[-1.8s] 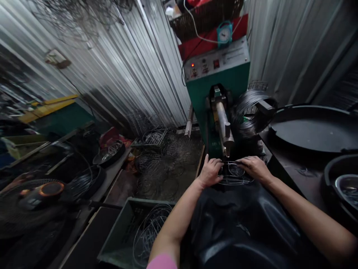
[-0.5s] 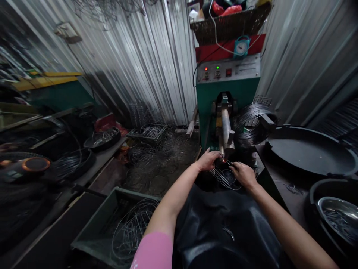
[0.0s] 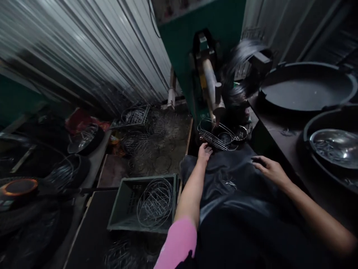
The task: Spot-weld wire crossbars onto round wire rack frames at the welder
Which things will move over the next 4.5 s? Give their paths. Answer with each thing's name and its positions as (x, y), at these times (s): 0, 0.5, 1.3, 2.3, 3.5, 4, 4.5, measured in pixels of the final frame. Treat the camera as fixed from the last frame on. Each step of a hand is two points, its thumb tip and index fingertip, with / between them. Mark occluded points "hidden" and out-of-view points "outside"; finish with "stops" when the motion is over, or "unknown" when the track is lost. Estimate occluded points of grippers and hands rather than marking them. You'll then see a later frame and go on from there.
round wire rack: (216, 135) (218, 135) (217, 136) (211, 140) (223, 149) (222, 176) (224, 155)
left hand: (207, 143)/(207, 143) (213, 143)/(215, 143) (216, 146)/(216, 146) (209, 157)/(203, 156) (213, 157)/(212, 149) (207, 175)/(199, 169) (208, 171)/(198, 156)
right hand: (253, 163)/(251, 159) (235, 183)/(232, 180) (235, 182)/(235, 184) (265, 185)/(264, 180) (265, 175)/(261, 174) (268, 175)/(266, 174) (267, 175)/(268, 175)

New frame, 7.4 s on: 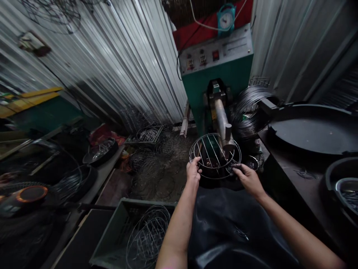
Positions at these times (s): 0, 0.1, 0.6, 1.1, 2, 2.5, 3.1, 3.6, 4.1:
round wire rack: (215, 155) (216, 154) (215, 153) (215, 154) (215, 155) (210, 161) (217, 158) (214, 153) (216, 155)
right hand: (232, 166)/(231, 166) (231, 167)/(230, 167) (230, 165)/(229, 166) (229, 163)/(228, 164) (274, 203)/(269, 200) (282, 212)/(276, 206) (271, 189)/(267, 188) (231, 166)/(230, 166) (231, 168)/(231, 168)

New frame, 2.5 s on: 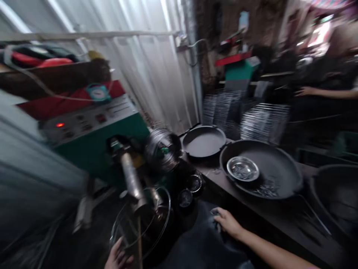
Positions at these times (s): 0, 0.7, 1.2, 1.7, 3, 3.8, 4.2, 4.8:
round wire rack: (141, 224) (144, 217) (138, 213) (142, 214) (144, 213) (138, 223) (143, 215) (144, 208)
left hand: (133, 238)/(125, 236) (130, 232)/(129, 239) (124, 233)/(121, 243) (129, 232)/(127, 241) (126, 230)/(121, 241) (125, 239)/(119, 250) (130, 233)/(123, 243) (130, 222)/(126, 232)
right hand: (216, 217)/(213, 214) (198, 209)/(197, 209) (159, 216)/(161, 215) (160, 218)/(163, 217) (203, 214)/(204, 214) (153, 233)/(154, 232) (160, 227)/(162, 226) (158, 215)/(160, 215)

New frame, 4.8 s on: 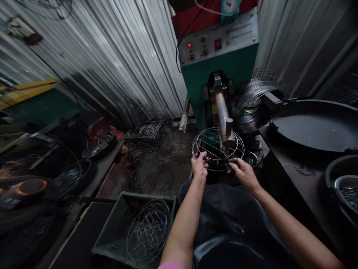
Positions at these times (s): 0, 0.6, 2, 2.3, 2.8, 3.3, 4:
right hand: (229, 162)/(228, 163) (229, 161)/(228, 162) (246, 182)/(246, 183) (261, 201)/(258, 197) (246, 179)/(249, 181) (226, 164)/(226, 165) (227, 161)/(228, 162)

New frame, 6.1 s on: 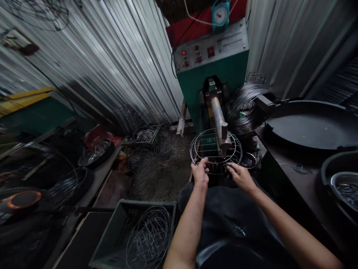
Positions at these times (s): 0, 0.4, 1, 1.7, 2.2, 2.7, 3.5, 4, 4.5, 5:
round wire rack: (216, 150) (214, 150) (214, 152) (213, 155) stops
bunch of short wire pieces: (239, 229) (239, 229) (239, 229) (237, 222) (246, 223) (262, 208) (272, 216) (252, 213) (249, 218) (245, 204)
left hand: (207, 157)/(198, 159) (206, 157)/(197, 159) (207, 155)/(200, 160) (199, 157)/(196, 163) (189, 164)/(192, 168) (191, 159)/(193, 163) (196, 157)/(195, 161) (240, 202)/(240, 201) (250, 220)/(247, 219) (241, 201)/(241, 203)
right hand: (227, 166)/(222, 167) (226, 164)/(221, 165) (225, 161)/(221, 164) (241, 230)/(237, 227) (244, 224)/(247, 226) (261, 212)/(257, 207) (268, 214)/(265, 211) (255, 213)/(249, 208) (254, 218)/(248, 212) (247, 204)/(242, 196)

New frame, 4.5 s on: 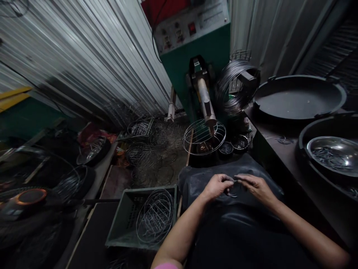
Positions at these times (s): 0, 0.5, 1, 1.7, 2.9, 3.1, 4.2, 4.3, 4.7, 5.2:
round wire rack: (204, 137) (204, 137) (204, 137) (204, 137) hidden hidden (203, 133) (202, 132) stops
bunch of short wire pieces: (234, 180) (232, 172) (234, 172) (232, 170) (253, 185) (245, 178) (213, 145) (212, 143) (213, 140) (213, 136)
left hand: (236, 183)/(234, 183) (230, 171)/(230, 173) (233, 171)/(232, 174) (235, 173)/(234, 175) unknown
right hand: (240, 181)/(235, 178) (234, 172)/(231, 167) (236, 170)/(236, 161) (232, 170)/(230, 171) (253, 182)/(253, 180) unknown

